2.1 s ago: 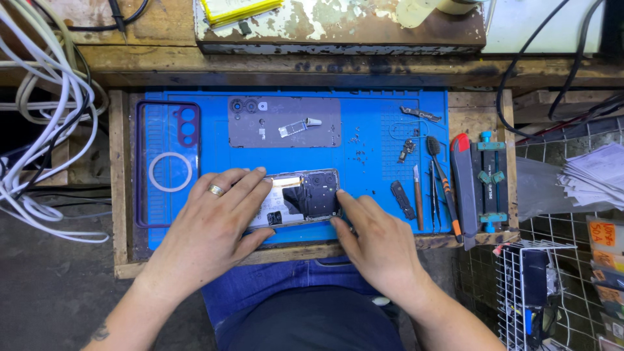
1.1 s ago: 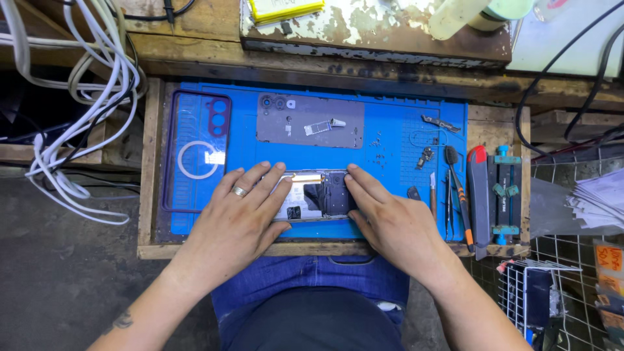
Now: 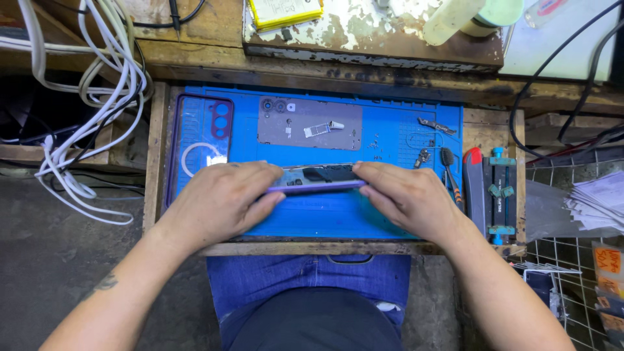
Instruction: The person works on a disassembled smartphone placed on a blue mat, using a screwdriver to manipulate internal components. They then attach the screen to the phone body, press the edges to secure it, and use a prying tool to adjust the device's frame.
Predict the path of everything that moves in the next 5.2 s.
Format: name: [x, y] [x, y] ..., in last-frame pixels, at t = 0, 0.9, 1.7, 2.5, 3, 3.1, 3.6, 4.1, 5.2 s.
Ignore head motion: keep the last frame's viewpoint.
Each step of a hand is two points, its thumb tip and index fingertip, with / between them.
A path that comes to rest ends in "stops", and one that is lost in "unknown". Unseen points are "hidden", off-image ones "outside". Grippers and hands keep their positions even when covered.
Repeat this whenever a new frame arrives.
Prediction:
purple disassembled smartphone: [312, 179] [308, 168] [302, 182] [306, 188] [305, 193] [306, 194] [325, 215] [330, 233] [326, 228]
left hand: [279, 201]/[274, 177] [283, 181]/[280, 168] [277, 214]/[276, 185] [281, 229]/[276, 198] [284, 202]/[285, 164] [284, 202]/[285, 162] [296, 228]/[293, 211] [297, 251]/[298, 232] [308, 241]/[306, 235]
right hand: [362, 192]/[356, 172] [342, 176]/[337, 156] [349, 204]/[329, 186] [352, 177]/[349, 155] [347, 180]/[348, 160] [348, 181]/[348, 161] [366, 218]/[370, 205] [375, 241]/[372, 227] [364, 239]/[357, 225]

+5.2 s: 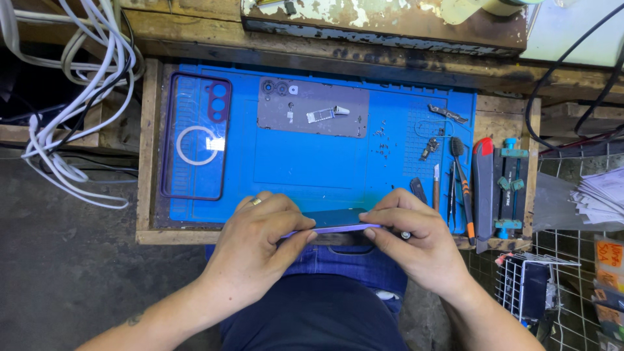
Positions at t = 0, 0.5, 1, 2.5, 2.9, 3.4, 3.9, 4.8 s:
purple disassembled smartphone: [330, 222] [330, 214] [338, 213] [297, 212] [312, 197] [319, 185] stops
small metal screwdriver: [405, 235] [395, 231] [397, 226] [393, 205] [402, 190] [406, 180] [408, 176] [415, 193]
left hand: [312, 236]/[310, 230] [311, 231]/[310, 219] [328, 229]/[324, 225] [252, 227]/[253, 209] [265, 206]/[268, 183] [259, 199]/[265, 175] [261, 199]/[262, 176] [258, 200]/[263, 182]
right hand: [369, 234]/[362, 219] [365, 230]/[355, 214] [364, 227]/[354, 214] [358, 206]/[351, 196] [370, 188]/[364, 182] [378, 184]/[371, 163] [377, 182]/[374, 163] [382, 193]/[379, 147]

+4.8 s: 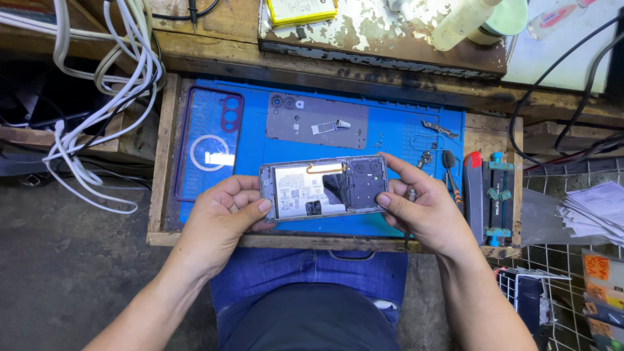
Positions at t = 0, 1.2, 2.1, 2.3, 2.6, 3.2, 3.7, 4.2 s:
purple disassembled smartphone: [325, 188] [325, 181] [324, 288] [317, 296] [314, 289] [314, 296] [314, 297] [321, 290]
small metal screwdriver: [410, 198] hidden hidden hidden hidden hidden hidden [391, 268]
left hand: [266, 202]/[270, 187] [270, 207]/[267, 194] [310, 326]/[290, 308] [312, 298]/[318, 249] [287, 266]/[331, 237] [287, 274]/[333, 243] [290, 275]/[332, 243] [322, 284]/[332, 248]
right hand: [380, 197]/[377, 157] [381, 177]/[373, 167] [337, 267]/[331, 249] [322, 273]/[313, 255] [346, 261]/[339, 240] [340, 268]/[337, 259] [335, 279]/[340, 262] [360, 269]/[353, 253]

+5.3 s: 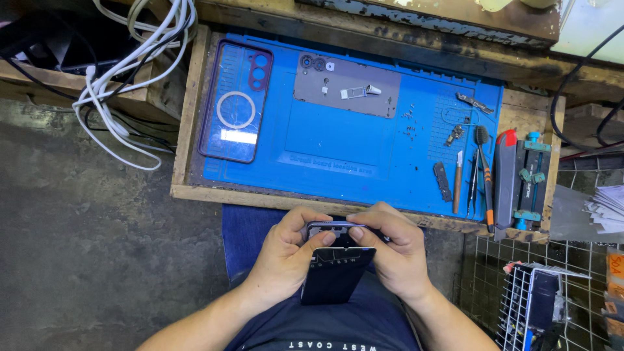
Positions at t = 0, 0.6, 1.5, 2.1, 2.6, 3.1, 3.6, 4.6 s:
purple disassembled smartphone: [337, 263] [337, 261] [325, 267] [277, 274] [275, 282] [282, 281] [286, 275] [336, 266]
left hand: [329, 236]/[330, 224] [327, 234]/[327, 222] [298, 243]/[313, 227] [303, 311]/[258, 221] [263, 299]/[279, 218] [264, 294]/[297, 214] [268, 282]/[299, 212] [302, 262]/[312, 249]
right hand: [354, 232]/[350, 221] [348, 265]/[340, 252] [334, 278]/[329, 270] [310, 304]/[298, 265] [323, 340]/[296, 292] [321, 333]/[297, 296] [324, 316]/[309, 290] [375, 274]/[364, 259]

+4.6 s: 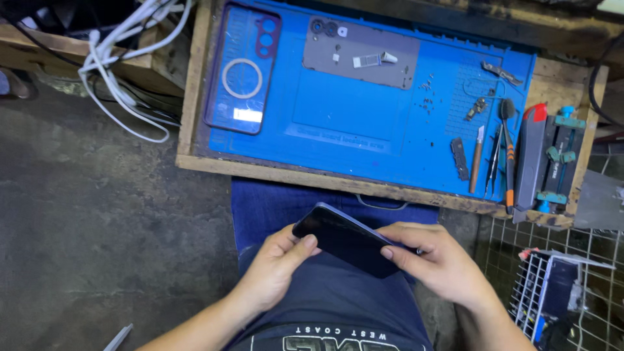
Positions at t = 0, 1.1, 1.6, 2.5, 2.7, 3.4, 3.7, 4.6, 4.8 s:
purple disassembled smartphone: [346, 242] [341, 263] [329, 264] [327, 259] [326, 256] [351, 263] [358, 267] [356, 262] [354, 262]
left hand: [310, 237]/[321, 225] [333, 272]/[331, 256] [334, 276]/[328, 263] [330, 266]/[327, 257] [324, 261]/[327, 255] [323, 266]/[328, 259] [340, 276]/[344, 260] [338, 264]/[337, 259] [338, 266]/[333, 261]
right hand: [385, 251]/[375, 236] [372, 275]/[356, 251] [355, 269]/[345, 258] [344, 267]/[336, 253] [341, 265]/[337, 253] [380, 277]/[371, 253] [382, 281]/[374, 261] [383, 272]/[371, 254] [382, 272]/[368, 256]

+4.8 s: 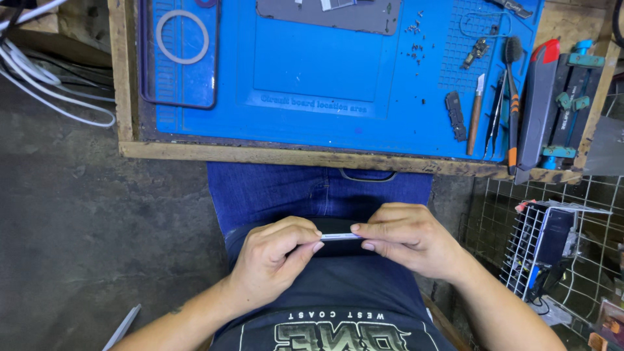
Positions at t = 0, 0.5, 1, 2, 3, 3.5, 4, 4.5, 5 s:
purple disassembled smartphone: [337, 239] [331, 244] [336, 248] [364, 244] [376, 237] [384, 249] [371, 243] [346, 245] [330, 247]
left hand: [319, 245]/[314, 240] [307, 255]/[310, 242] [308, 258]/[311, 250] [348, 259]/[344, 242] [360, 240]/[366, 209] [378, 233]/[373, 229] [355, 220]/[356, 217] [301, 239]/[312, 221] [319, 251]/[319, 240]
right hand: [368, 246]/[353, 230] [370, 248]/[354, 234] [371, 254]/[356, 240] [389, 255]/[385, 235] [401, 225]/[395, 203] [412, 240]/[400, 218] [396, 237]/[390, 205] [371, 250]/[361, 233] [349, 263]/[340, 238]

